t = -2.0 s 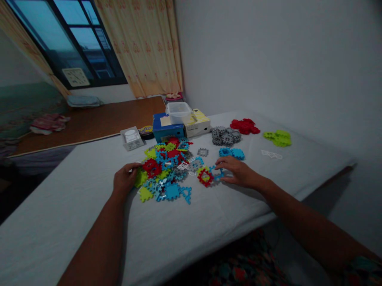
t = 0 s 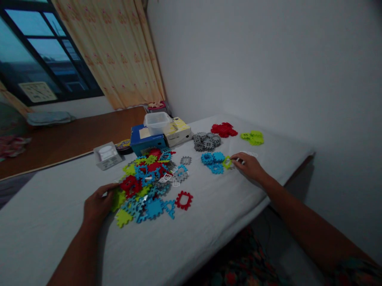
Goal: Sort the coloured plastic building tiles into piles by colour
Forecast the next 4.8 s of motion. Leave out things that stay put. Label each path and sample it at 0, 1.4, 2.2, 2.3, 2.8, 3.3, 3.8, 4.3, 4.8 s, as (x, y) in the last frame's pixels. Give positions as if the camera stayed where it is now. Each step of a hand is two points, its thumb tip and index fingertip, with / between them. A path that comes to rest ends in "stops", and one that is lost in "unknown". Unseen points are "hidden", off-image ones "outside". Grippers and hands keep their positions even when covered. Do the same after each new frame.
lime square frame tile: (227, 163) (256, 141) hidden hidden hidden hidden hidden hidden hidden
grey gear tile: (180, 173) (180, 173) (186, 176) (194, 172) (208, 143) hidden hidden hidden hidden
grey square frame tile: (186, 160) (186, 160) (186, 160) (186, 160) (186, 160) (186, 160) (192, 151) (201, 146) hidden
right hand: (235, 162)/(231, 161) (254, 134)/(252, 134) (189, 185)/(185, 175) (196, 178)/(193, 170) (212, 146)/(211, 141) (191, 159)/(190, 154) (194, 155)/(191, 149) (200, 149)/(199, 145) (185, 174)/(175, 164)

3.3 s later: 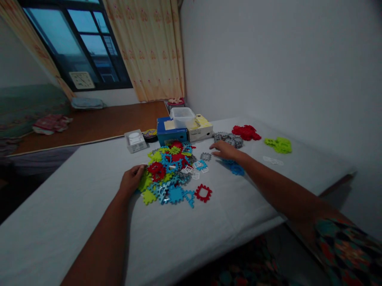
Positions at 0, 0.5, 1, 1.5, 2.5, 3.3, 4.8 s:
grey square frame tile: (205, 156) (213, 148) (222, 144) hidden hidden hidden hidden
small blue square tile: (201, 165) (201, 165) (201, 165) (199, 165) (236, 156) hidden hidden
right hand: (211, 155)/(210, 151) (214, 152)/(211, 146) (220, 148)/(219, 143) (203, 169)/(196, 158) (232, 159)/(230, 152) (200, 173)/(199, 168) (208, 174)/(205, 171)

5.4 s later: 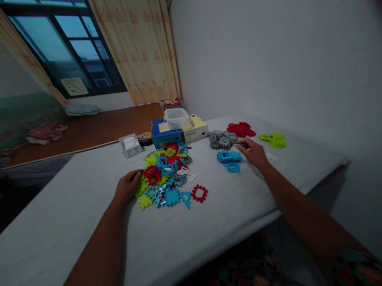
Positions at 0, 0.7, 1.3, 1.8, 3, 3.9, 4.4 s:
small white tile: (238, 146) (258, 147) hidden hidden hidden hidden hidden
small white tile: (184, 169) (184, 169) (183, 172) (201, 165) (268, 148) hidden hidden
small white tile: hidden hidden hidden (204, 170) (204, 170) (209, 160) (265, 149)
white window tile: (181, 172) (181, 172) (190, 169) (197, 167) stops
right hand: (238, 147)/(237, 145) (255, 146)/(253, 145) (188, 176)/(179, 174) (198, 165)/(196, 165) (262, 148)/(263, 147) (211, 162)/(206, 160) (265, 149)/(264, 148)

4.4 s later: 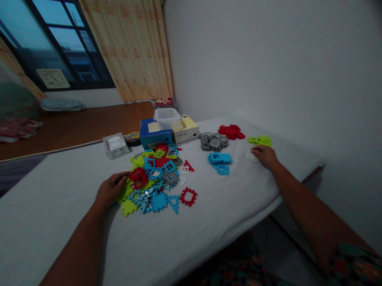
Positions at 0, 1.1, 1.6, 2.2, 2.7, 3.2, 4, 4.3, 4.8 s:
white window tile: (186, 169) (189, 168) (255, 153) hidden hidden hidden hidden hidden hidden
white frame tile: (182, 180) (182, 180) (182, 180) (182, 181) (197, 166) (256, 151) hidden hidden hidden
red triangle tile: (189, 167) (189, 167) (189, 167) (189, 167) (189, 167) (189, 167) (188, 167) (201, 152) (239, 134)
right hand: (253, 151)/(252, 151) (190, 168)/(187, 167) (256, 151)/(256, 151) (182, 185)/(183, 181) (197, 167)/(195, 167) (252, 151)/(251, 151) (189, 172)/(188, 170) (203, 155)/(201, 150) (242, 135)/(243, 134)

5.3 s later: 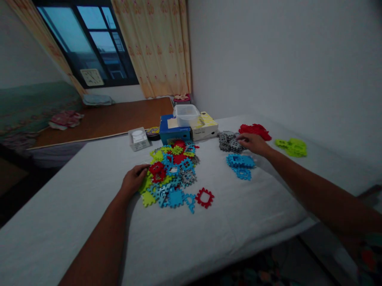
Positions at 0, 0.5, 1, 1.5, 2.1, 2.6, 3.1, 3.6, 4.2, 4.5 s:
red square frame tile: (205, 198) (207, 195) (237, 158) (258, 133) hidden hidden hidden hidden hidden hidden
blue lattice tile: (186, 165) (186, 165) (186, 165) (186, 165) (187, 166) (240, 150) (244, 159) hidden hidden hidden
grey gear tile: (188, 178) (188, 178) (188, 178) (188, 178) (188, 178) (188, 178) (188, 178) (189, 180) (210, 180) (243, 145)
right hand: (232, 149)/(232, 144) (214, 202)/(200, 189) unknown

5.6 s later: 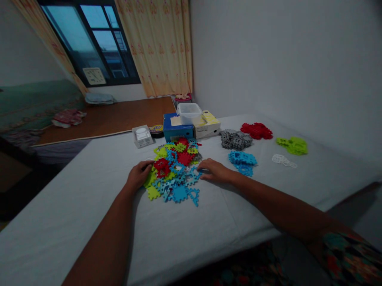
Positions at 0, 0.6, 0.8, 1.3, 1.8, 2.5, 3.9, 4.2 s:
blue open frame tile: (196, 172) (210, 165) (237, 161) (241, 168) (227, 171) hidden (230, 169) (230, 169)
right hand: (201, 178)/(197, 172) (217, 168)/(211, 162) (240, 166)/(235, 161) (245, 173)/(242, 168) (232, 171)/(227, 168) (231, 173)/(227, 173) (205, 189)/(200, 182) (181, 202)/(178, 191)

